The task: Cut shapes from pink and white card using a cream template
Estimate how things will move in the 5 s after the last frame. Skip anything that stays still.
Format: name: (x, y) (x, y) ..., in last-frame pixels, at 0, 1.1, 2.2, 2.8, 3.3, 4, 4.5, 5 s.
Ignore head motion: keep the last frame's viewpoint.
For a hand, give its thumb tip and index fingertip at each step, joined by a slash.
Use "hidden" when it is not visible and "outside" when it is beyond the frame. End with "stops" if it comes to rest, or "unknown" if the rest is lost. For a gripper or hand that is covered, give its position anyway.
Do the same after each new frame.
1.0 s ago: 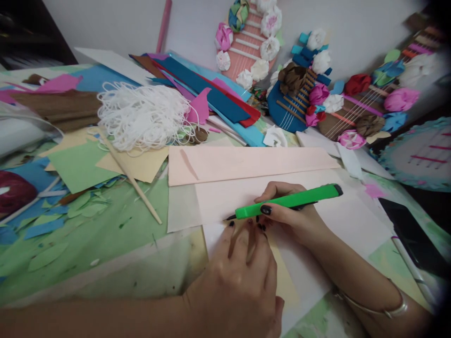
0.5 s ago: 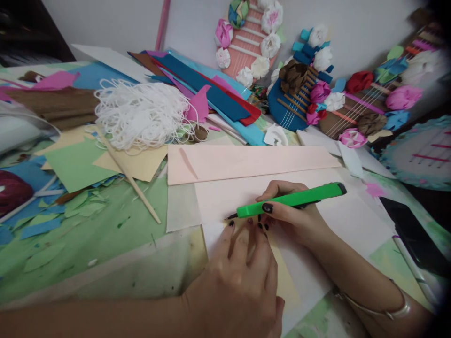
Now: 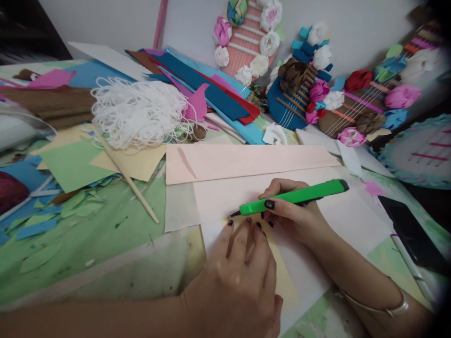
green utility knife: (293, 197) (299, 198) (304, 197) (307, 195) (310, 194) (314, 192) (316, 191) (320, 190)
right hand: (246, 201)/(251, 205) (251, 199)/(256, 205) (255, 198)/(260, 204) (259, 197)/(264, 203) (263, 196)/(269, 202) (268, 195)/(274, 201) (270, 193)/(279, 200) (273, 190)/(284, 200)

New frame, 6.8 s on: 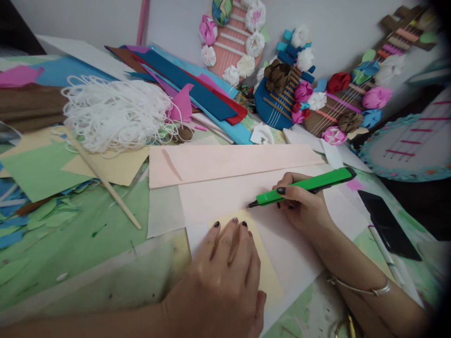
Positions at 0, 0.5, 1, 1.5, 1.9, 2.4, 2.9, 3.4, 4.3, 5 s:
green utility knife: (304, 187) (307, 177) (305, 176) (310, 176) (310, 177) (308, 179) (307, 178) (306, 178) stops
cream rectangular card template: (259, 276) (259, 280) (239, 321) outside (167, 306) (170, 326) stops
left hand: (244, 286)/(238, 239) (254, 291)/(240, 243) (257, 323)/(254, 296) (235, 293)/(227, 290) (181, 246)/(168, 240) (230, 337)/(248, 300) (258, 301)/(256, 284) (257, 307)/(267, 296) outside/(270, 309) outside/(262, 306)
right hand: (262, 189)/(271, 196) (275, 169)/(282, 179) (271, 167)/(272, 172) stops

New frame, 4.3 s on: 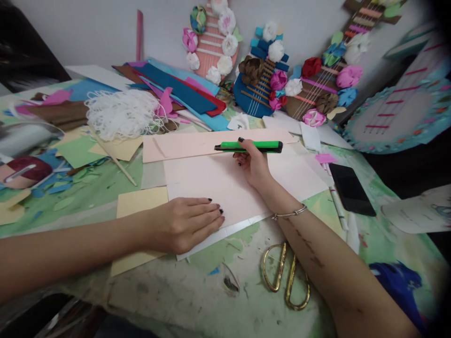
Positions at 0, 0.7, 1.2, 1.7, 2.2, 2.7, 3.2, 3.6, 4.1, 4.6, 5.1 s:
left hand: (191, 232)/(208, 225) (186, 232)/(205, 225) (185, 227)/(205, 224) (194, 221)/(206, 212) (184, 214)/(203, 214) (179, 214)/(201, 214) (180, 208)/(200, 206) (179, 210)/(200, 209) (178, 206)/(197, 202) (174, 204)/(195, 198) (173, 203)/(198, 194)

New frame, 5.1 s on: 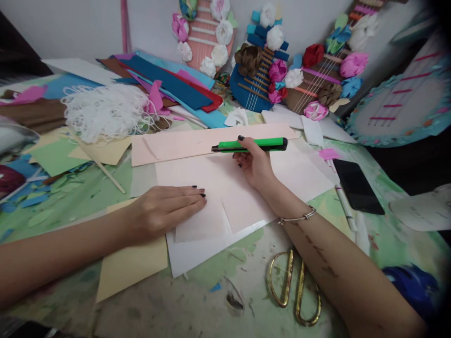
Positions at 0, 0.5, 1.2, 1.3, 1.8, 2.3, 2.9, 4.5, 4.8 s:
green utility knife: (251, 145) (251, 145) (251, 144) (251, 144) (229, 162) (219, 180) (221, 172) (280, 154) (279, 175)
large pale pink paper sheet: (223, 173) (223, 172) (223, 172) (223, 172) (208, 145) (208, 145) (208, 145) (209, 165) (209, 166)
left hand: (169, 212)/(196, 202) (170, 207)/(195, 197) (165, 209)/(191, 197) (167, 208)/(192, 196) (177, 212)/(201, 199) (180, 214)/(201, 202) (176, 211)/(202, 193) (163, 155)/(162, 175) (162, 153)/(161, 179)
right hand: (222, 134)/(225, 143) (222, 134)/(224, 144) (222, 135)/(224, 143) (222, 134)/(224, 142) (191, 163)/(187, 155) (193, 186)/(173, 178) (192, 179)/(178, 168) (257, 164)/(254, 153) (261, 182)/(263, 169)

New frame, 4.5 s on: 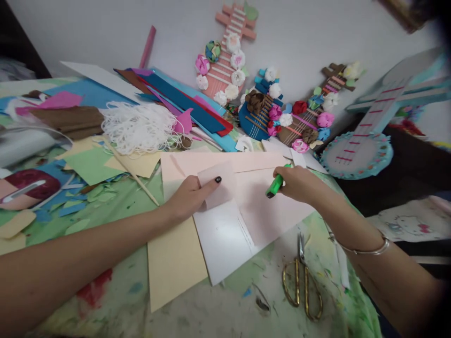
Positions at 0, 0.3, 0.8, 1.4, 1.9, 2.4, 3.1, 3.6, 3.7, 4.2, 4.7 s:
green utility knife: (279, 181) (277, 197) (279, 206) stops
large pale pink paper sheet: (248, 190) (250, 191) (244, 182) (240, 185) (233, 182) (229, 181) (229, 181) stops
left hand: (207, 178)/(199, 193) (208, 176)/(199, 196) (211, 227)/(223, 230) (208, 189)/(215, 173) (209, 193)/(216, 175) (190, 198)/(212, 173) stops
right hand: (263, 187)/(260, 178) (266, 202)/(266, 191) (226, 224)/(212, 207) (220, 241)/(215, 243) (226, 240)/(218, 239) (222, 239)/(211, 236) (220, 228)/(207, 218) (222, 217)/(195, 191) (221, 215)/(193, 193) (216, 208)/(193, 197) (204, 209)/(199, 217)

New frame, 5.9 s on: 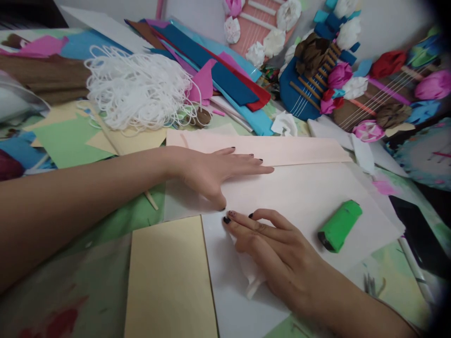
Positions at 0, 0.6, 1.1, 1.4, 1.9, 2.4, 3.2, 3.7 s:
large pale pink paper sheet: (280, 194) (285, 194) (357, 231) (366, 240) (346, 227) (348, 229) (338, 230) (330, 225)
gold-handled scissors: (370, 286) (370, 286) (370, 286) (370, 286) outside outside outside outside
left hand: (208, 208)/(253, 169) (208, 209)/(255, 170) (205, 274)/(263, 198) (234, 240)/(256, 242) (243, 174)/(231, 176) (246, 171)/(232, 177) (237, 171)/(225, 173) (226, 170)/(211, 171)

